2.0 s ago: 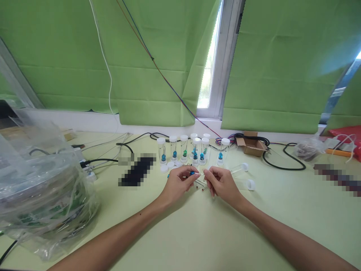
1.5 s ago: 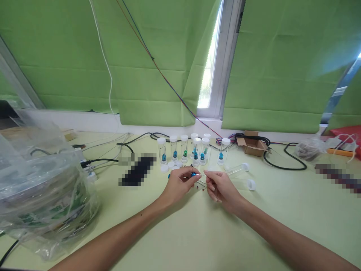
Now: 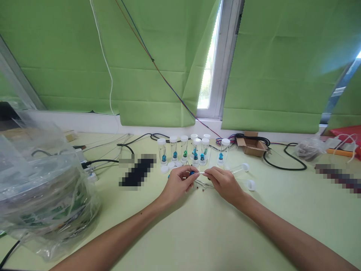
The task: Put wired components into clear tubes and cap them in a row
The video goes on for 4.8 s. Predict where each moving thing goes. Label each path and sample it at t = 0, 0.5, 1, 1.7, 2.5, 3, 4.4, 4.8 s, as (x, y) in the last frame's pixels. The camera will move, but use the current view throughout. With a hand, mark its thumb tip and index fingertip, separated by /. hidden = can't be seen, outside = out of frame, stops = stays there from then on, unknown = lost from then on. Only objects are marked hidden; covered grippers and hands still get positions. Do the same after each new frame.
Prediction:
right hand: (206, 174)/(204, 178) (205, 174)/(206, 183) (202, 172)/(207, 183) (202, 172)/(206, 182) (205, 175)/(200, 176) (205, 177)/(202, 182) (202, 169)/(208, 186) (203, 173)/(203, 171)

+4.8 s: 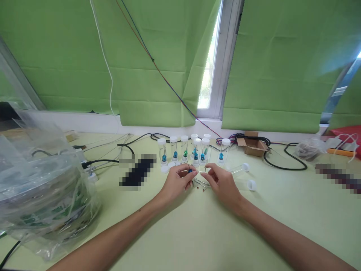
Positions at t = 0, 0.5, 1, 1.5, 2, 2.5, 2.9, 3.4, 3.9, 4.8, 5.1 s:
right hand: (203, 173)/(203, 171) (206, 175)/(203, 179) (206, 175)/(204, 181) (202, 173)/(205, 182) (202, 176)/(207, 182) (204, 170)/(205, 179) (205, 175)/(202, 179) (202, 172)/(204, 185) (203, 173)/(209, 181) (204, 175)/(203, 176) (205, 174)/(206, 180)

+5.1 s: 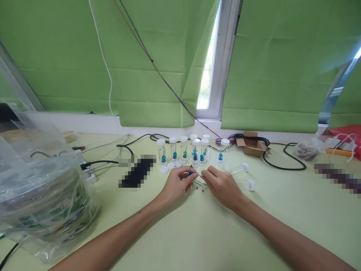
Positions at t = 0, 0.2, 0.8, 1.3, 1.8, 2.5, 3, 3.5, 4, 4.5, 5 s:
right hand: (204, 175)/(205, 180) (205, 176)/(207, 183) (206, 178)/(204, 183) (201, 172)/(207, 182) (201, 171)/(206, 179) (202, 172)/(200, 180) (202, 171)/(204, 183) (202, 172)/(205, 185) (204, 176)/(203, 177) (209, 177)/(207, 184) (215, 181)/(206, 186)

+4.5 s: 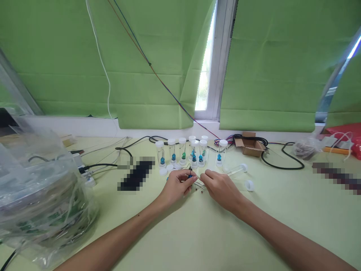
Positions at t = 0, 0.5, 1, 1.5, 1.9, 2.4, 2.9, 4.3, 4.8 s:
left hand: (198, 176)/(197, 182) (198, 177)/(198, 183) (198, 177)/(198, 183) (198, 177)/(198, 183) (198, 176)/(197, 183) (196, 172)/(195, 177) stops
right hand: (208, 178)/(205, 186) (214, 182)/(205, 187) (205, 180)/(204, 188) (198, 176)/(204, 186) (200, 178)/(202, 181) (202, 173)/(199, 172) (205, 175)/(198, 179) (199, 178)/(202, 190) (199, 175)/(203, 188)

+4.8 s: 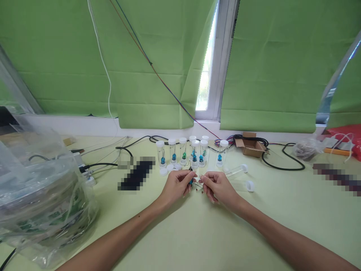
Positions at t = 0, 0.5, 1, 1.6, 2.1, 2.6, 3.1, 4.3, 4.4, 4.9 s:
blue component with thin wire leads: (191, 181) (192, 173) (193, 174) (194, 175) (194, 175) (194, 174) (192, 173) (196, 183) stops
left hand: (196, 172)/(196, 184) (199, 174)/(200, 173) (199, 176)/(200, 176) (199, 177)/(200, 178) (198, 177)/(199, 176) (198, 176)/(199, 177) (197, 174)/(197, 176) (201, 185)/(203, 183) (202, 187)/(204, 185) (203, 187)/(205, 184)
right hand: (199, 175)/(203, 188) (202, 170)/(203, 181) (204, 169)/(204, 180) (204, 169)/(205, 180) (204, 168)/(205, 180) (203, 168)/(204, 179) (205, 168)/(207, 180) (207, 170)/(204, 168) (207, 171)/(204, 173) (207, 171)/(206, 175)

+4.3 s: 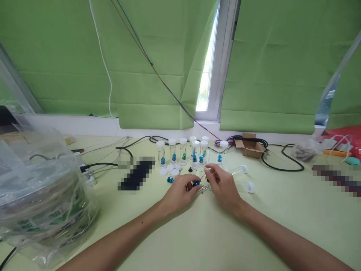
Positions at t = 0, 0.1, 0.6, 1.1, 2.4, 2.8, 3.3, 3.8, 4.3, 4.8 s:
blue component with thin wire leads: (196, 184) (197, 184) (197, 185) (203, 180) (207, 180) (195, 194) (197, 186) (203, 167) (203, 167) (204, 171)
clear tube with white end: hidden hidden hidden hidden (201, 173) (195, 174) (187, 173) (185, 174) (185, 174) (179, 171)
left hand: (201, 185)/(203, 183) (202, 187)/(204, 185) (203, 187)/(205, 185) (200, 178)/(201, 181) (198, 180)/(201, 182) (196, 179)/(195, 166) (184, 176)/(189, 171) (181, 179)/(187, 174) (181, 178)/(188, 174) (189, 168)/(186, 171)
right hand: (207, 171)/(204, 169) (207, 171)/(204, 173) (207, 171)/(205, 175) (213, 163)/(213, 155) (212, 163)/(215, 165) (205, 178)/(206, 179) (212, 175)/(209, 176) (224, 165)/(224, 161) (224, 163)/(223, 159) (221, 163)/(220, 160)

